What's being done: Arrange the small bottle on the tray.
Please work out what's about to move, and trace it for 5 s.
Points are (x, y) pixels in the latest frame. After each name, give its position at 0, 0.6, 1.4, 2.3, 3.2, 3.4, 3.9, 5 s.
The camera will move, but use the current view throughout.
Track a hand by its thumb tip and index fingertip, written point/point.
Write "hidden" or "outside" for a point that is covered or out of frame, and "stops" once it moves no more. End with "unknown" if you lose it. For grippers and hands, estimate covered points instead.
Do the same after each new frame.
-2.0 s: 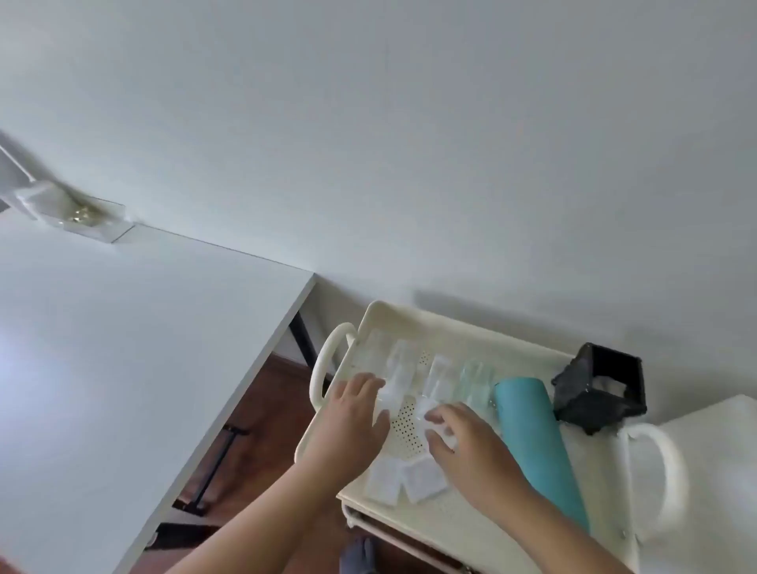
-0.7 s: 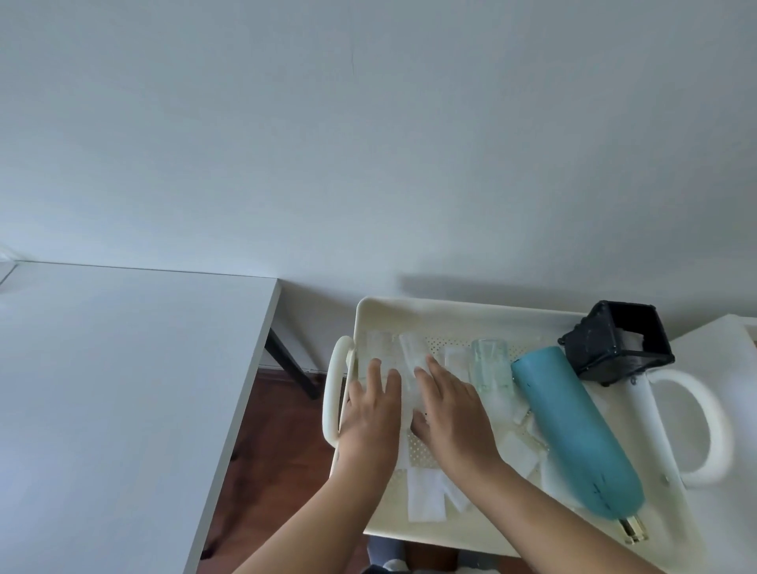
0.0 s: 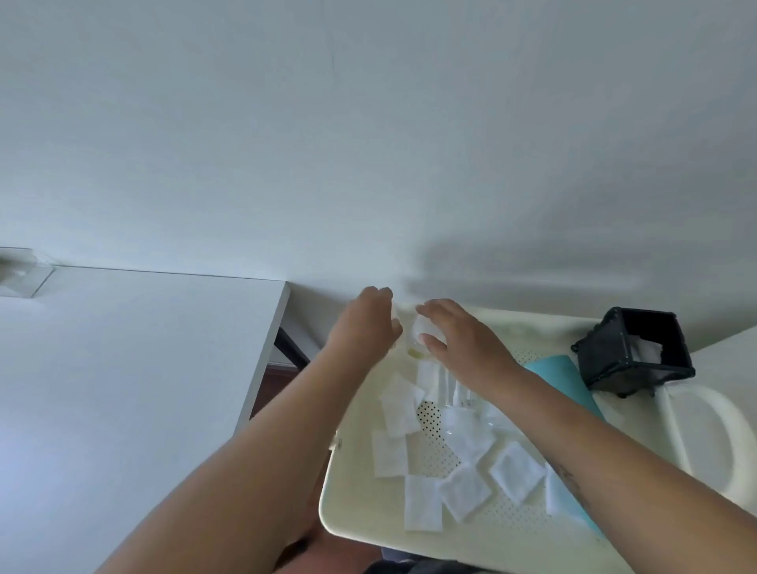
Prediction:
small clear bottle with white cap: (459, 396) (459, 396) (459, 396) (459, 396) (466, 358) (476, 339) (468, 337) (462, 331)
small greenish bottle with white cap: (498, 385) (498, 385) (498, 385) (498, 385) (511, 366) (514, 346) (509, 337) (504, 335)
left hand: (391, 317)/(385, 302) (388, 323)/(382, 291) (410, 307)/(400, 272) (470, 448)/(469, 399) (466, 378)/(458, 346) (481, 343)/(468, 320) (472, 341)/(474, 306) (467, 342)/(470, 298)
right hand: (423, 331)/(417, 304) (424, 330)/(405, 298) (457, 340)/(454, 301) (484, 424)/(488, 400) (504, 383)/(508, 360) (504, 345)/(504, 323) (502, 342)/(496, 303) (497, 347)/(505, 301)

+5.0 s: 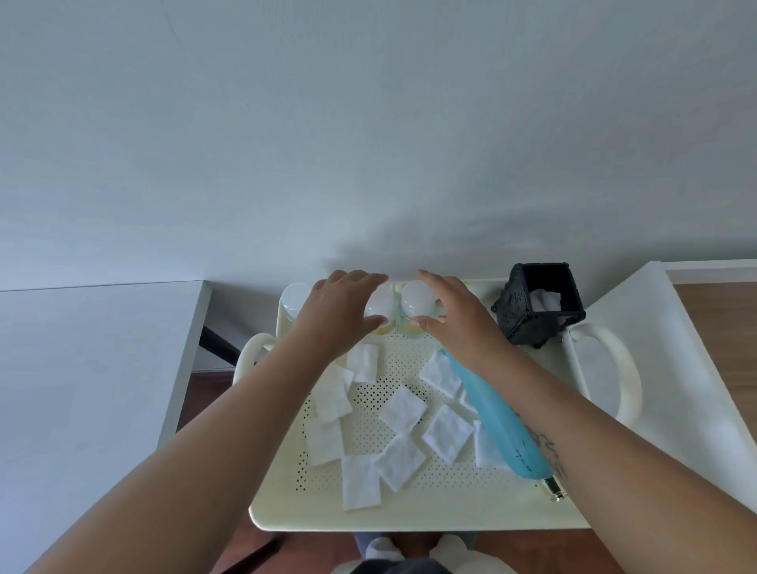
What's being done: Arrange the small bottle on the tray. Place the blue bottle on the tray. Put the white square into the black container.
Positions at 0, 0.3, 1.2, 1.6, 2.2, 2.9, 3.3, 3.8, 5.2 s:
large blue bottle with gold cap: (498, 411) (498, 411) (511, 388) (514, 382) (511, 351) (483, 302) (478, 296) (478, 295) (475, 289)
left hand: (385, 316)/(384, 272) (410, 324)/(411, 281) (470, 411)/(496, 360) (474, 407)/(504, 351) (444, 359)/(461, 306) (417, 322)/(421, 278) (417, 319)/(419, 277) (415, 325)/(419, 279) (318, 389)/(315, 384)
right hand: (414, 317)/(418, 271) (446, 330)/(447, 297) (500, 451)/(535, 387) (504, 446)/(538, 384) (512, 405)/(535, 353) (478, 269)/(498, 247) (474, 268)/(482, 239) (474, 289)/(491, 240) (365, 364)/(375, 353)

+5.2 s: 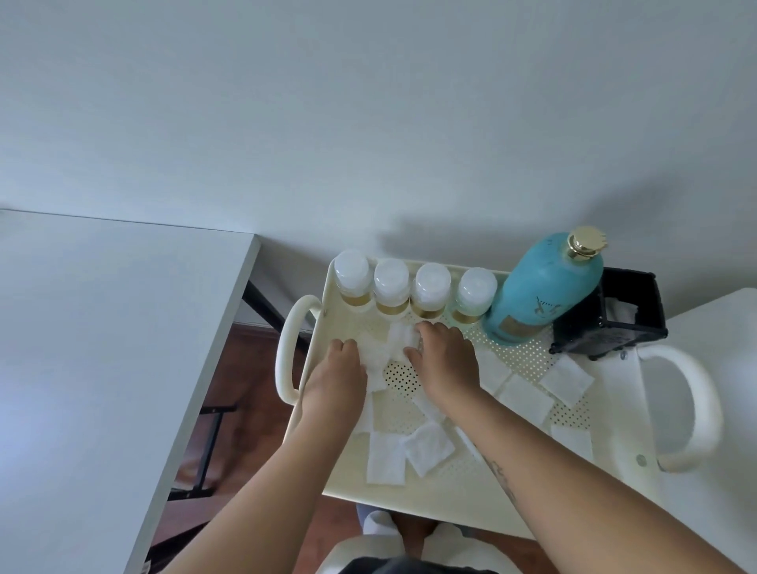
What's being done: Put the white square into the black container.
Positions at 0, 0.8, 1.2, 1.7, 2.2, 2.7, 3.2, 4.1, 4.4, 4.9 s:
white square cotton pad: (402, 337) (436, 354) (524, 356) (654, 301) (641, 307) (654, 313) (654, 313) hidden hidden hidden
white square cotton pad: (371, 376) (381, 351) (449, 368) (557, 369) (575, 360) (589, 358) (620, 345) (631, 295) (624, 299) (628, 301)
white square cotton pad: (373, 355) (373, 355) (373, 355) (373, 355) (373, 355) (373, 355) (373, 355) (373, 355) (395, 346) (416, 343)
left hand: (357, 361)/(354, 355) (354, 361)/(351, 364) (425, 361)/(430, 359) (522, 355)/(536, 352) (540, 348)/(552, 348) (556, 344)/(567, 343) (565, 339)/(570, 330) (395, 350)/(381, 325) (399, 351)/(385, 326) (425, 343)/(421, 343)
right hand: (406, 344)/(417, 335) (445, 356)/(449, 355) (525, 361)/(529, 356) (651, 294)/(652, 288) (647, 312)/(633, 312) (640, 304)/(633, 312) (632, 340)/(633, 350) (636, 316)/(641, 309) (605, 319)/(620, 333) (607, 314)/(620, 337)

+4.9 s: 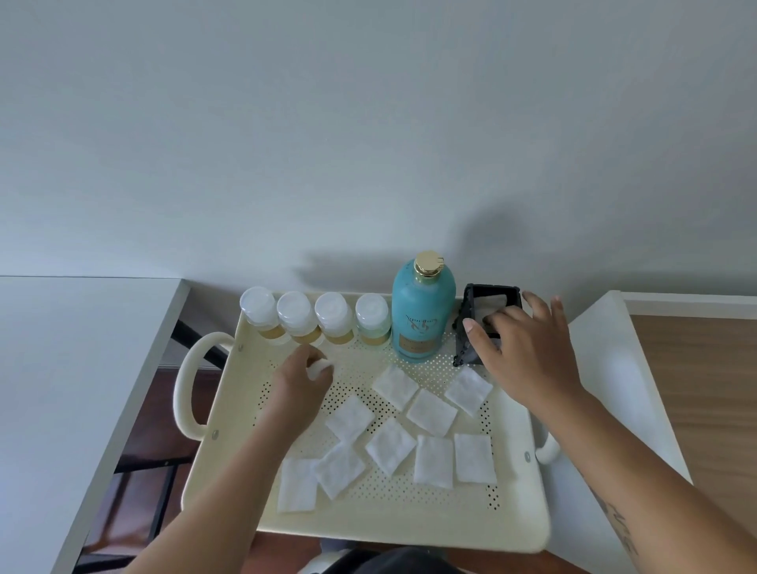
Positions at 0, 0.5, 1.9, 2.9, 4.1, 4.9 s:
white square cotton pad: (319, 368) (420, 377) (497, 311) (491, 309) (493, 311) hidden
white square cotton pad: (349, 419) (349, 419) (349, 419) (364, 411) (419, 380) (488, 299)
left hand: (332, 368)/(325, 367) (426, 379)/(413, 382) (378, 403)/(377, 392) (377, 415)/(377, 394) (424, 362)/(421, 352) (282, 405)/(286, 388)
right hand: (473, 324)/(496, 344) (425, 389)/(425, 371) (506, 300)/(506, 300) (477, 333)/(501, 342) (428, 383)/(430, 380) (507, 297)/(502, 298)

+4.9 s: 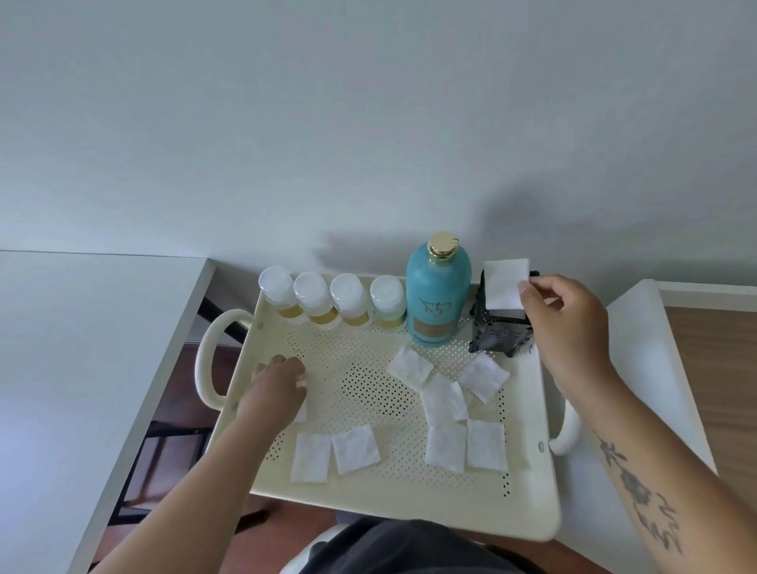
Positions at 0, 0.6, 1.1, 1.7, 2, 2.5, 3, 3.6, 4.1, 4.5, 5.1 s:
white square cotton pad: (298, 405) (298, 402) (324, 391) (413, 350) (439, 343) (511, 286) (508, 294) (506, 298) (508, 298) hidden hidden
white square cotton pad: (410, 367) (410, 367) (410, 367) (410, 367) (410, 367) (410, 367) (414, 365) (407, 351) (454, 342) (511, 294) (511, 297)
left hand: (298, 382)/(303, 366) (284, 384)/(295, 384) (318, 372)/(316, 371) (395, 350)/(400, 345) (424, 347)/(428, 334) (402, 365)/(405, 343) (406, 369)/(408, 340) (396, 358)/(393, 352) (451, 359)/(445, 361) (438, 371)/(433, 359) (434, 394)/(430, 383)
right hand: (526, 282)/(521, 283) (527, 295)/(528, 295) (496, 307)/(518, 328) (443, 360)/(449, 340) (453, 354)/(456, 353) (529, 287)/(531, 293) (518, 309)/(517, 307) (495, 311)/(516, 327) (467, 345)/(473, 342) (525, 280)/(527, 292) (514, 285)/(525, 293)

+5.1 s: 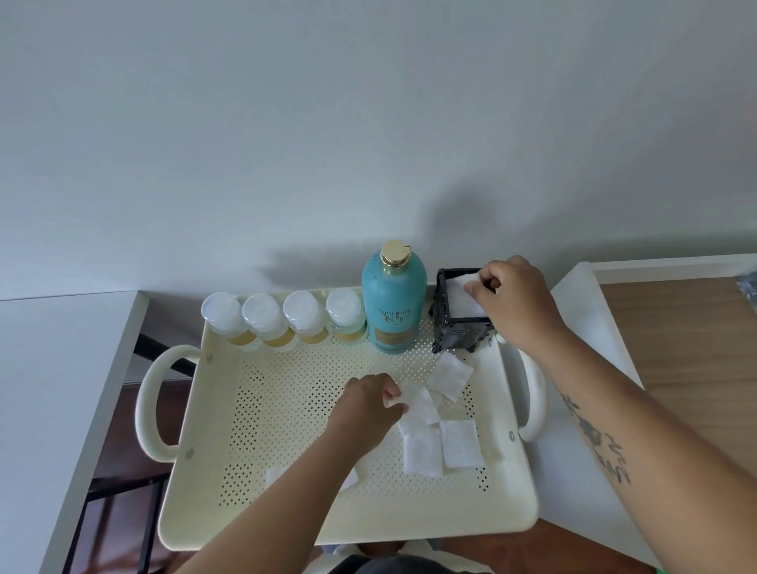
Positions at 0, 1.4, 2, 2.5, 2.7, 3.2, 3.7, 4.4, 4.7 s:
white square cotton pad: (413, 402) (429, 355) (465, 292) stops
white square cotton pad: (427, 411) (427, 411) (427, 411) (427, 411) (427, 411) (413, 420) (407, 422) (426, 447) (433, 504)
left hand: (405, 402)/(399, 390) (414, 361)/(412, 361) (397, 389)/(395, 361) (395, 390)/(396, 367) (394, 392)/(394, 369) (407, 387)/(404, 372) (391, 385)/(387, 371) (392, 373)/(389, 370) (402, 368)/(404, 368)
right hand: (468, 283)/(479, 289) (435, 353)/(441, 349) (473, 278)/(478, 283) (477, 301)/(478, 294) (463, 319)/(471, 312) (457, 318)/(469, 309) (453, 319)/(468, 313) (459, 335)/(464, 316) (428, 376)/(440, 363)

